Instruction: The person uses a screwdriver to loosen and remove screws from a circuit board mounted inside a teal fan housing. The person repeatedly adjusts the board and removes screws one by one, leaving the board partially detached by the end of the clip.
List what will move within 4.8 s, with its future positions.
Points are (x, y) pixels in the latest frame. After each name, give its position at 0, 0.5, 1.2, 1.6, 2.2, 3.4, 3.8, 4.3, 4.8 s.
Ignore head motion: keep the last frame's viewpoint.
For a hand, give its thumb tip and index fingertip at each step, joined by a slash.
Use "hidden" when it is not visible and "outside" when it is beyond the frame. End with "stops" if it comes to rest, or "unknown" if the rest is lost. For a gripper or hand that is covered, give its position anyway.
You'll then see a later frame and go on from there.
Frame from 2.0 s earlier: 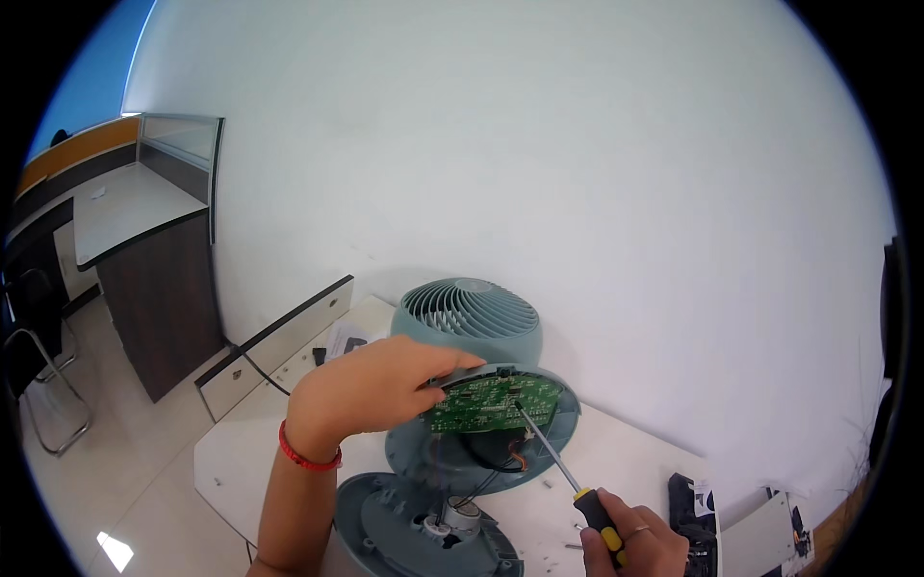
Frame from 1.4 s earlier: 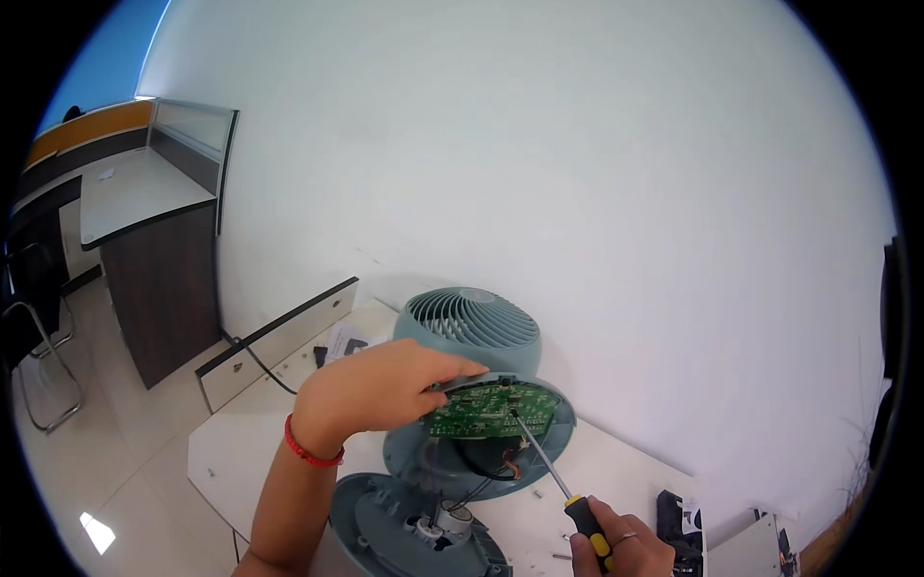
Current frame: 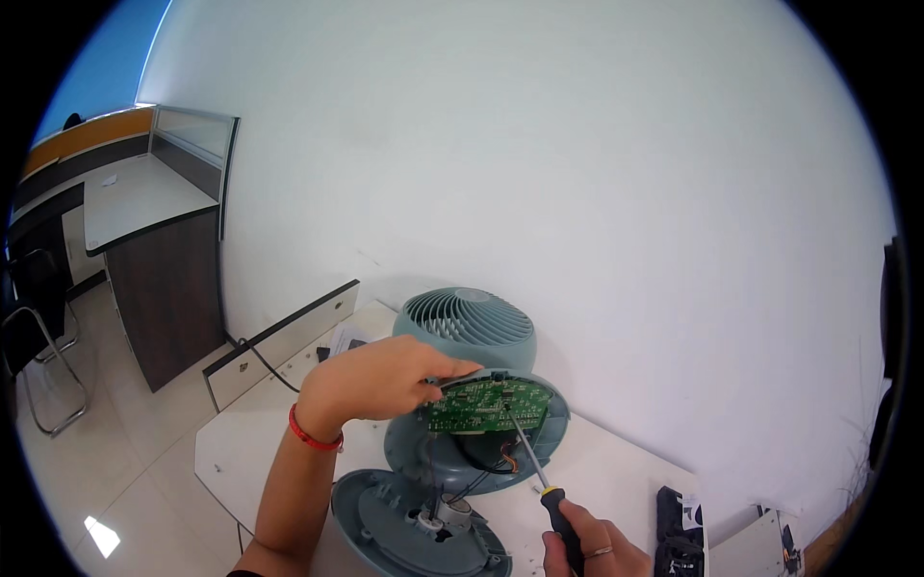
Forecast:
black and yellow screwdriver: (553, 499) (562, 496) (564, 493) (561, 493) (567, 490) stops
right hand: (548, 538)/(566, 504) (567, 524)/(594, 492) (575, 521)/(616, 478) (572, 523)/(611, 479) (571, 532)/(605, 493) (566, 526)/(614, 481) (582, 517)/(623, 473) (594, 508)/(641, 463) (580, 518)/(621, 474)

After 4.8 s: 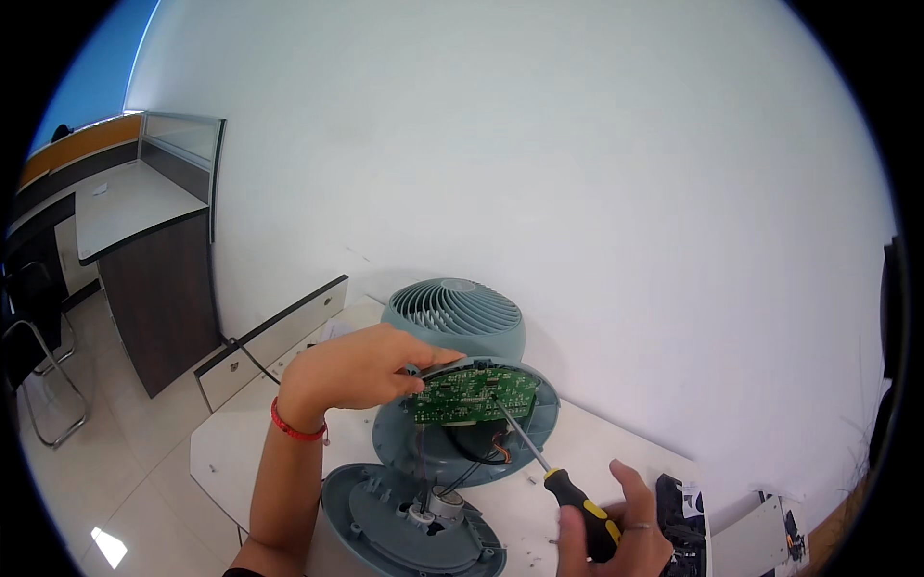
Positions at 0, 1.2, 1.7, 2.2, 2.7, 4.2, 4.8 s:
black and yellow screwdriver: (557, 482) (559, 476) (562, 480) (642, 513) (675, 549) outside (495, 520)
left hand: (418, 386)/(461, 359) (421, 393)/(455, 360) (423, 392)/(451, 360) (474, 439)/(511, 383) (472, 454)/(516, 437) outside/(537, 565) outside/(514, 475)
right hand: (569, 509)/(609, 463) (576, 517)/(594, 488) (582, 522)/(597, 493) (671, 544)/(716, 509) (702, 575)/(746, 544) outside outside/(534, 562)

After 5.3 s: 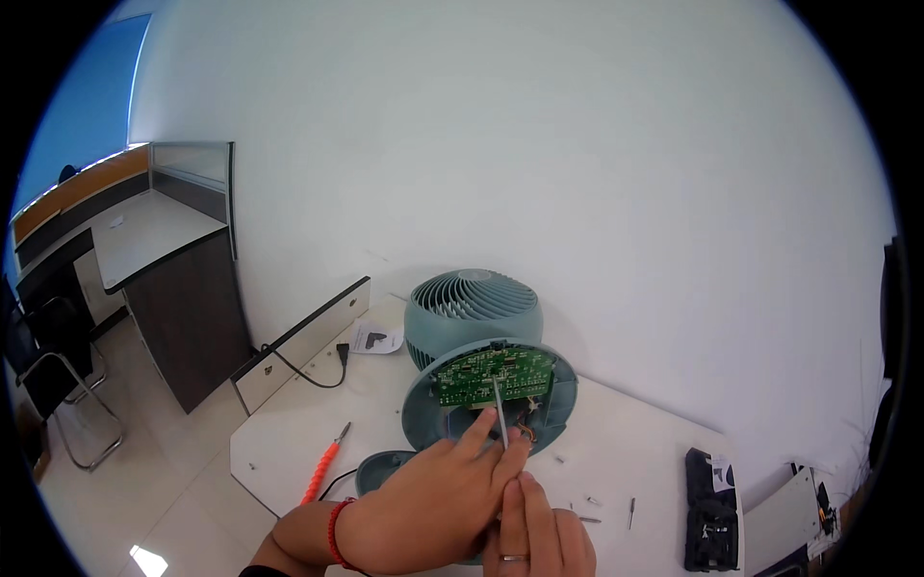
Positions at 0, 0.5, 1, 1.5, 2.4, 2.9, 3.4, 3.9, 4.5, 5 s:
black and yellow screwdriver: (507, 449) (501, 451) (503, 451) (501, 446) (504, 472) (505, 470) stops
left hand: (502, 506)/(512, 467) (493, 512)/(502, 479) (498, 508)/(507, 478) (488, 510)/(499, 475) (474, 496)/(493, 452) (483, 487)/(492, 441) (443, 377)/(450, 338) (444, 379)/(452, 347) stops
right hand: (513, 529)/(524, 488) (514, 527)/(525, 486) (509, 534)/(525, 489) (495, 524)/(514, 482) (485, 526)/(527, 477) (485, 527)/(521, 488) (483, 519)/(528, 489) (504, 513)/(531, 488) (503, 511)/(526, 489) (496, 510)/(534, 474)

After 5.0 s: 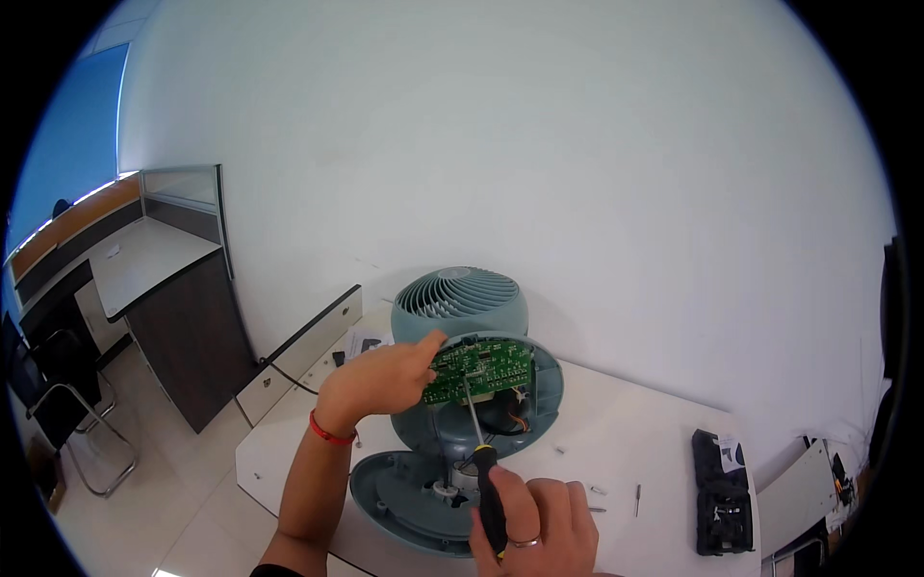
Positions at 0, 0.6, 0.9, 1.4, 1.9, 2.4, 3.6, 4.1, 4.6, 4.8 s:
right hand: (476, 501)/(506, 463) (493, 498)/(522, 461) (497, 494)/(530, 451) (499, 493)/(530, 452) (502, 496)/(526, 458) (501, 502)/(530, 459) (501, 502)/(527, 461) (494, 497)/(525, 448) stops

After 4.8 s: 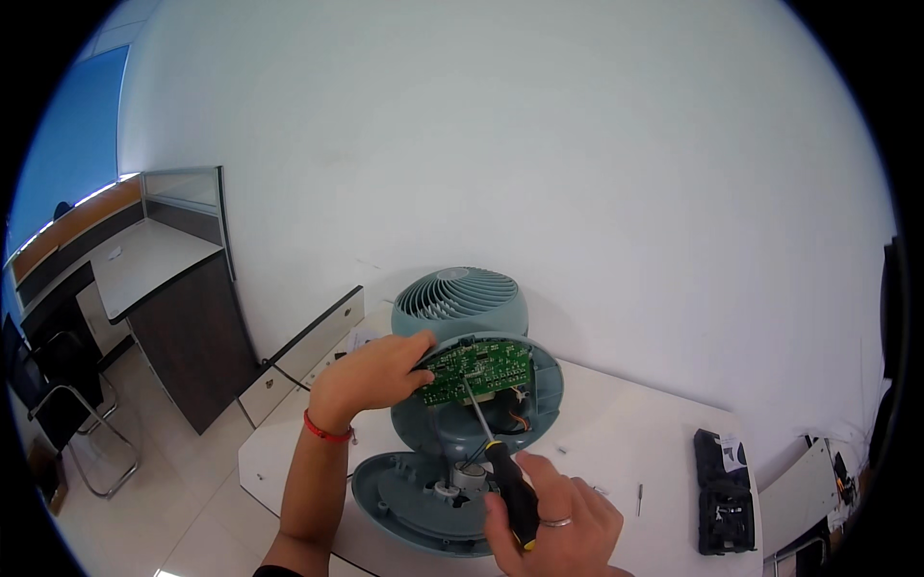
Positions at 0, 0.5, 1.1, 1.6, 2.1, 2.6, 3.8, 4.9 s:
black and yellow screwdriver: (498, 453) (498, 450) (503, 450) (524, 455) (536, 458) (711, 453) (574, 412) (575, 404)
left hand: (429, 376)/(426, 353) (436, 378)/(442, 344) (453, 379)/(465, 374) (454, 380)/(463, 377) (460, 391)/(467, 383) outside/(556, 570) (439, 429)/(454, 411) (422, 363)/(436, 361)
right hand: (494, 499)/(528, 449) (496, 495)/(537, 444) (509, 501)/(528, 460) (543, 506)/(559, 478) (565, 507)/(586, 483) (739, 473)/(757, 454) (557, 418)/(561, 397) (544, 388)/(551, 370)

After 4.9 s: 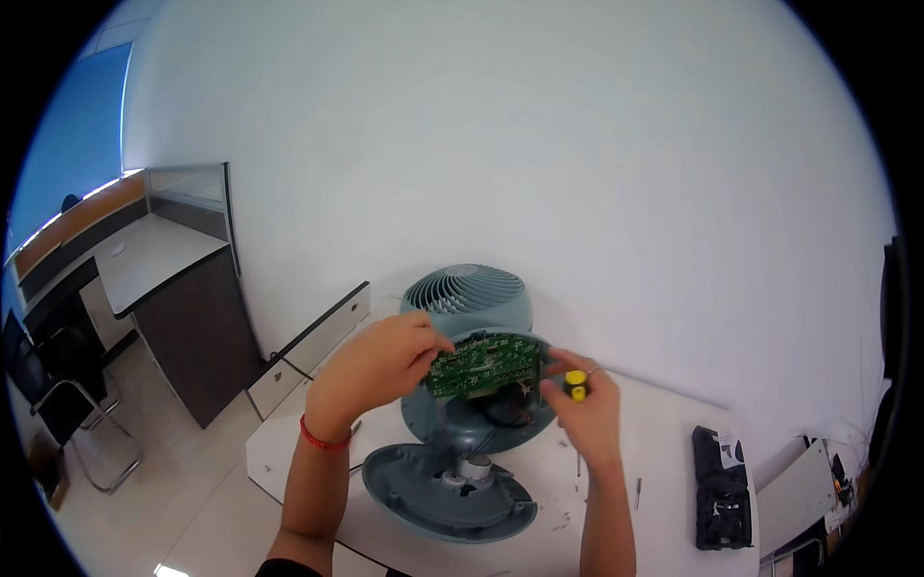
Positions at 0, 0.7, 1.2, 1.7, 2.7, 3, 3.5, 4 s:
black and yellow screwdriver: (577, 397) (490, 457) (479, 455) (477, 462) (471, 476) (465, 471) stops
left hand: (432, 355)/(445, 354) (419, 378)/(437, 368) (422, 367)/(433, 367) (412, 362)/(418, 358) (463, 484)/(471, 473) (459, 486)/(454, 474) (458, 500)/(456, 478) (456, 494)/(450, 476)
right hand: (548, 382)/(555, 364) (483, 502)/(511, 473) (481, 491)/(494, 474) unknown

